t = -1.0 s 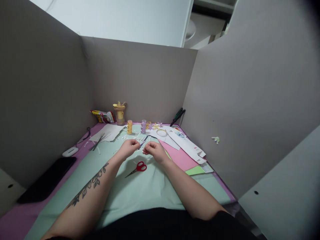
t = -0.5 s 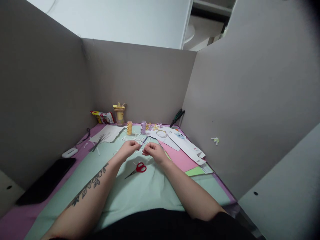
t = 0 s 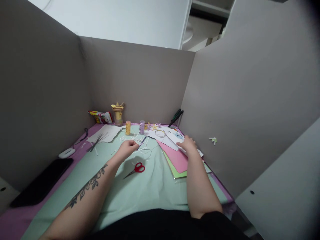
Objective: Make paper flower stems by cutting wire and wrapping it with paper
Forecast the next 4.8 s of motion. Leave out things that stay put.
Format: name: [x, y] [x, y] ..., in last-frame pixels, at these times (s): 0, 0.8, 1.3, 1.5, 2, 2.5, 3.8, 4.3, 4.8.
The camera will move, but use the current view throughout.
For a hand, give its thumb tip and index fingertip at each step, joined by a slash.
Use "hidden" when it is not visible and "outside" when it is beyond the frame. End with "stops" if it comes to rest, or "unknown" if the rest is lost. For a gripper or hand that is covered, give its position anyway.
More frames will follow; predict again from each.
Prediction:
flattened white cardboard package: [182, 142] [167, 141] [166, 140] [172, 140] [181, 146] stops
right hand: [178, 143]/[185, 138] [167, 147]/[168, 138] [168, 146]/[168, 139] [178, 146]/[178, 139] [149, 143]/[151, 133] [142, 149]/[143, 145] [142, 148]/[143, 148] stops

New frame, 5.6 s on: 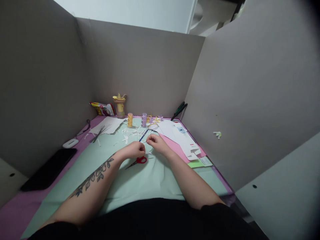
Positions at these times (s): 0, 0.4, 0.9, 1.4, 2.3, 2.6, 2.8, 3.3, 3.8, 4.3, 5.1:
thin wire with white paper strip: [146, 146] [143, 146] [143, 141] [142, 137] [144, 140] [145, 142] [146, 143] [144, 145] [144, 140] [140, 141] [145, 138]
left hand: [143, 153]/[144, 156] [142, 147]/[140, 149] [142, 140]/[139, 142] [141, 135]/[139, 139] [144, 140]/[143, 142] [144, 142]/[143, 144] [144, 147]/[144, 149] [143, 146]/[141, 148] [141, 137]/[138, 140] [141, 137]/[138, 141] [146, 138]/[143, 142]
right hand: [148, 142]/[147, 142] [145, 144]/[145, 145] [145, 139]/[147, 141] [149, 138]/[149, 135] [146, 142]/[146, 141] [146, 143]/[146, 142] [148, 142]/[148, 142] [147, 144]/[145, 146] [150, 140]/[148, 142] [150, 139]/[148, 138] [145, 139]/[147, 141]

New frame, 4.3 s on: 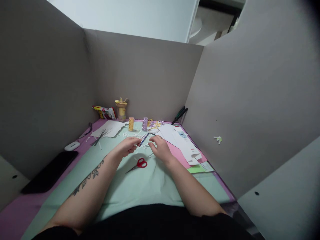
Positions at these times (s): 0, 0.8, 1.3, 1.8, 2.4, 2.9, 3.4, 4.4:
left hand: [142, 141]/[139, 145] [146, 142]/[143, 145] [146, 144]/[144, 145] [146, 145]/[145, 141] [145, 142]/[144, 145] [144, 144]/[143, 146] stops

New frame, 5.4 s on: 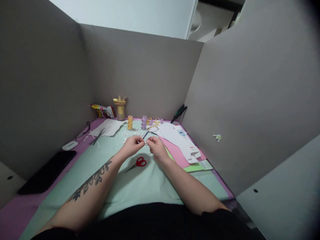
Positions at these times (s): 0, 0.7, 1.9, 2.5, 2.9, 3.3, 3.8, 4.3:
left hand: [144, 143]/[144, 145] [144, 142]/[143, 144] [143, 158]/[144, 161] [141, 143]/[140, 146] [139, 138]/[139, 140] [143, 149]/[144, 151] [144, 155]/[145, 157] [141, 140]/[139, 143]

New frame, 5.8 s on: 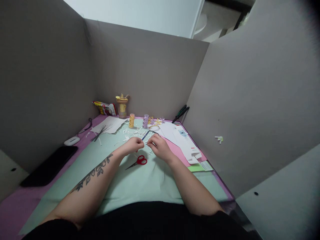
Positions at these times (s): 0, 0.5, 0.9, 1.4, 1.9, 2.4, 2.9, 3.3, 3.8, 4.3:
left hand: [143, 146]/[142, 148] [142, 138]/[140, 141] [145, 153]/[146, 155] [143, 142]/[143, 144] [145, 138]/[142, 140] [144, 138]/[143, 140] [144, 138]/[141, 140] [144, 138]/[141, 140] [147, 140]/[143, 143] [147, 142]/[144, 144]
right hand: [150, 144]/[148, 146] [150, 143]/[149, 144] [151, 143]/[150, 144] [149, 144]/[147, 146] [151, 140]/[150, 142] [150, 141]/[152, 142] [148, 142]/[150, 144] [149, 142]/[149, 139] [146, 141]/[147, 141] [147, 142]/[147, 143]

